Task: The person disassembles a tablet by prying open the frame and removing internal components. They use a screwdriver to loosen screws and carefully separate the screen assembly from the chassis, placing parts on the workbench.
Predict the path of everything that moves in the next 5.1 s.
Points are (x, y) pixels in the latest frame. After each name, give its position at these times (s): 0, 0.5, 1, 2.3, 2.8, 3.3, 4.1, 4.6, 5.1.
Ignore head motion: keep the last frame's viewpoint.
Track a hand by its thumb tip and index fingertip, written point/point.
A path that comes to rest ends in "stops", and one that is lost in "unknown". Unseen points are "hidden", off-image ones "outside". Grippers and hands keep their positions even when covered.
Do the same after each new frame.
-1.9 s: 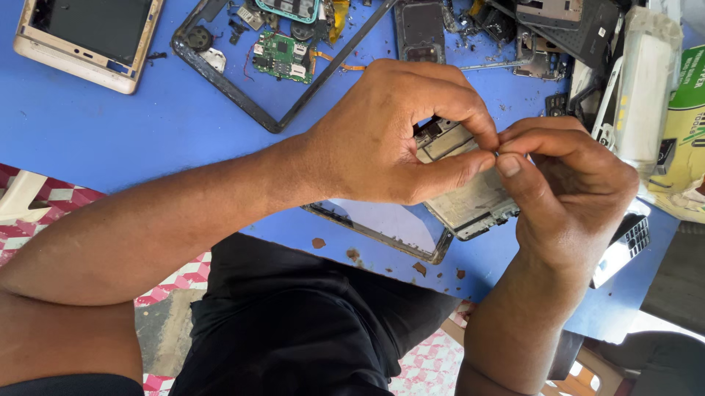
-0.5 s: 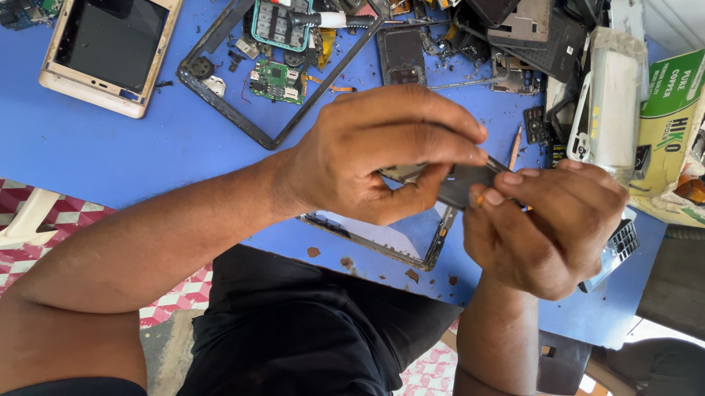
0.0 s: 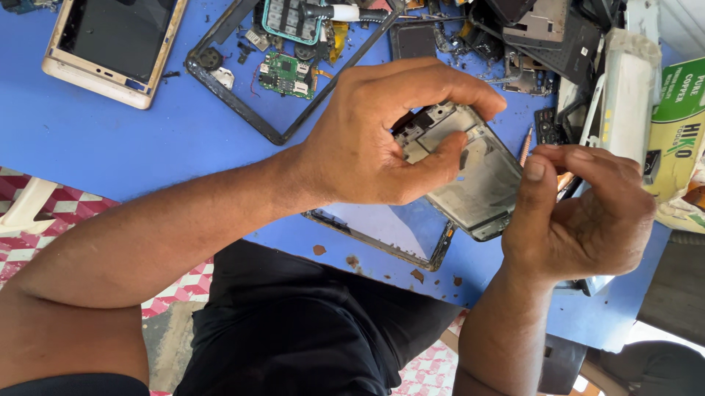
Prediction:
phone chassis with silver inner plate and black rim: (463, 171) (453, 166) (436, 190) (422, 184) (429, 174) (434, 181) (428, 161) (418, 174) (428, 164)
small orange flex cable: hidden hidden hidden (481, 122) (483, 122) (485, 122) (472, 164) stops
left hand: (452, 142)/(491, 106) (454, 140)/(484, 86) (471, 159)/(499, 120) (444, 136)/(479, 107) (456, 131)/(456, 123) (446, 140)/(436, 135) (432, 141)/(452, 112) (435, 155)/(448, 125) (436, 149)/(451, 120)
right hand: (545, 147)/(583, 158) (510, 151)/(524, 151) (509, 146)/(538, 138) (454, 184)/(460, 170) (489, 176)/(493, 178) (522, 182)/(522, 165) (482, 167)/(504, 173) (474, 158)/(500, 163) (488, 166)/(517, 170)

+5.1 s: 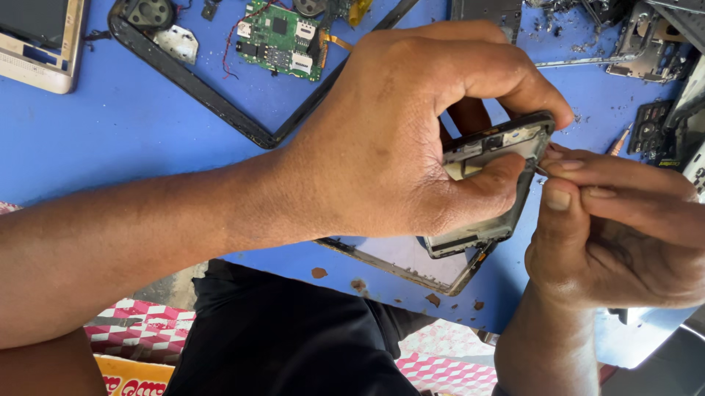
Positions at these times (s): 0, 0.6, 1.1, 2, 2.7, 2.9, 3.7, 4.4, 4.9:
phone chassis with silver inner plate and black rim: (485, 189) (474, 192) (484, 192) (477, 187) (510, 174) (509, 175) (506, 163) (550, 168) (614, 130)
small orange flex cable: (542, 171) (525, 170) (534, 168) (523, 181) hidden hidden (526, 123) (537, 122) (527, 131)
left hand: (499, 165)/(538, 125) (492, 164)/(527, 131) (502, 167)/(535, 129) (490, 163)/(523, 137) (524, 154)/(554, 113) (527, 154)/(557, 113) (511, 146)/(518, 100) (516, 157)/(502, 125) (513, 155)/(504, 122)
right hand: (567, 180)/(611, 190) (554, 166)/(583, 178) (566, 163)/(613, 168) (539, 192)/(591, 194) (536, 183)/(564, 218) (533, 184)/(564, 218) (519, 140)/(530, 188) (524, 161)/(566, 205) (533, 139)/(562, 151)

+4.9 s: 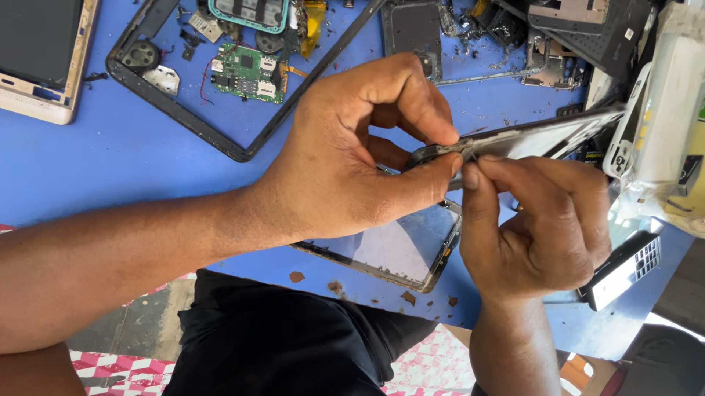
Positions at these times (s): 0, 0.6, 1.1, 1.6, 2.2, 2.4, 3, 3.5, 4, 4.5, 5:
phone chassis with silver inner plate and black rim: (515, 143) (536, 127) (543, 120) (552, 120) (555, 116) (554, 117) (545, 128) (528, 138) (504, 156) (452, 216) (453, 241)
small orange flex cable: (468, 148) (472, 148) (472, 145) (476, 133) (476, 138) (476, 139) (479, 126) (488, 126) (483, 126) (482, 162) (494, 189)
left hand: (450, 168)/(436, 143) (458, 166)/(445, 141) (462, 158)/(458, 139) (464, 147)/(457, 121) (464, 153)/(466, 134) (463, 153)/(462, 133) (459, 157)/(455, 129) (463, 158)/(473, 136) (467, 161)/(468, 133) (459, 190)/(460, 166) (461, 205)/(478, 181)
right hand: (475, 155)/(495, 162) (474, 165)/(488, 156) (483, 162)/(475, 156) (481, 155)/(478, 152) (484, 158)/(480, 155) (483, 156)/(480, 152) (482, 151)/(494, 151) (488, 147)/(502, 153) (485, 144)/(497, 152) (504, 186)/(492, 177) (557, 168)/(558, 154)

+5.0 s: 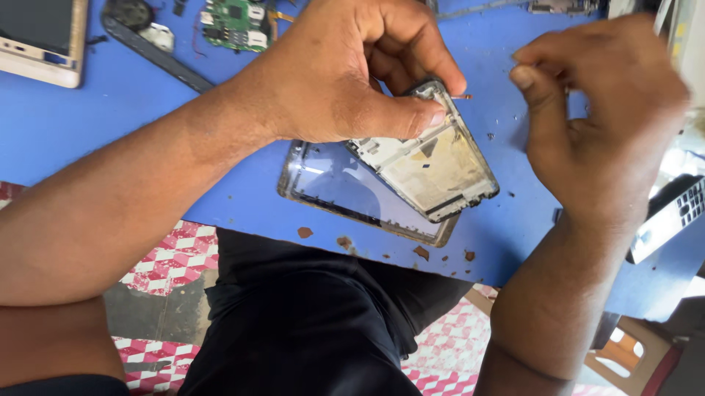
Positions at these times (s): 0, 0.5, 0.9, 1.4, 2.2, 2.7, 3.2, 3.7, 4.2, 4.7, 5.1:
phone chassis with silver inner plate and black rim: (427, 157) (429, 161) (429, 142) (427, 126) (428, 126) (423, 117) (425, 114) (424, 112) (423, 114) (423, 115) (419, 120)
small orange flex cable: (460, 97) (457, 108) (492, 90) (457, 88) (454, 81) (449, 78) (452, 79) (451, 80) (455, 79) (457, 83) (458, 85)
left hand: (431, 118)/(445, 91) (441, 126)/(454, 104) (432, 98)/(456, 73) (428, 80)/(443, 60) (434, 102)/(456, 64) (435, 91)/(452, 59) (423, 97)/(451, 64) (429, 91)/(445, 61) (425, 100)/(445, 66) (425, 99)/(443, 68) (432, 100)/(452, 68)
right hand: (533, 86)/(530, 67) (468, 109)/(473, 95) (511, 81)/(511, 82) (487, 92)/(490, 87) (475, 84)/(485, 82) (468, 89)/(474, 82) (472, 88)/(479, 83) (469, 89)/(477, 88) (468, 85)/(475, 85) (474, 88)/(480, 89) (483, 89)/(484, 87)

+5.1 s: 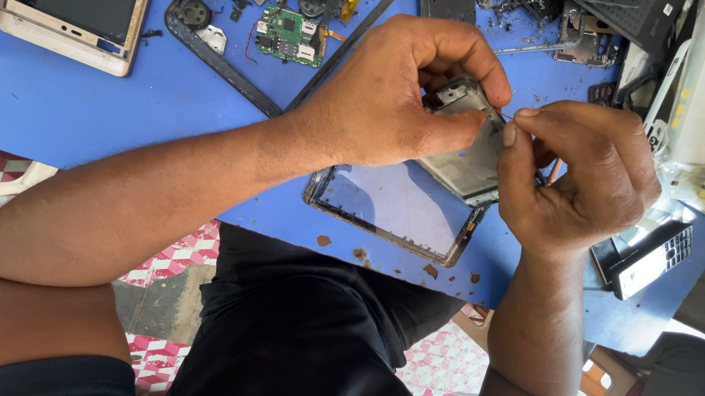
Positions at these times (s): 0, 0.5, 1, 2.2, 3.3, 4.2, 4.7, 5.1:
phone chassis with silver inner plate and black rim: (467, 145) (469, 145) (469, 149) (482, 144) (470, 143) (471, 147) (479, 141) (482, 141)
small orange flex cable: (500, 116) (500, 115) (502, 118) (496, 102) (490, 108) (485, 111) (496, 98) (491, 98)
left hand: (483, 127)/(507, 100) (470, 129)/(508, 103) (481, 130)/(503, 108) (469, 115)/(495, 90) (470, 120)/(490, 95) (473, 114)/(480, 90) (459, 103)/(486, 59) (457, 108)/(483, 81)
right hand: (523, 122)/(528, 121) (527, 124)/(521, 126) (531, 120)/(525, 124) (520, 119)/(525, 107) (520, 124)/(516, 113) (504, 130)/(516, 113) (516, 124)/(523, 115) (514, 126)/(521, 113)

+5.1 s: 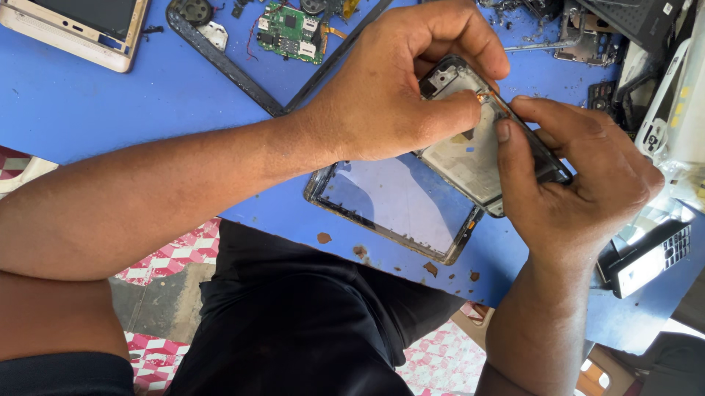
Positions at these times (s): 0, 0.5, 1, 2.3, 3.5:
small orange flex cable: (495, 96) (495, 103) (494, 104) (493, 114) (496, 129)
left hand: (461, 106)/(488, 79) (474, 113)/(484, 90) (475, 108)/(476, 96) (474, 112)/(493, 96) (476, 121)/(491, 120)
right hand: (517, 125)/(524, 112) (522, 127)/(520, 119) (521, 124)/(522, 119) (517, 128)/(533, 117) (516, 133)/(521, 133)

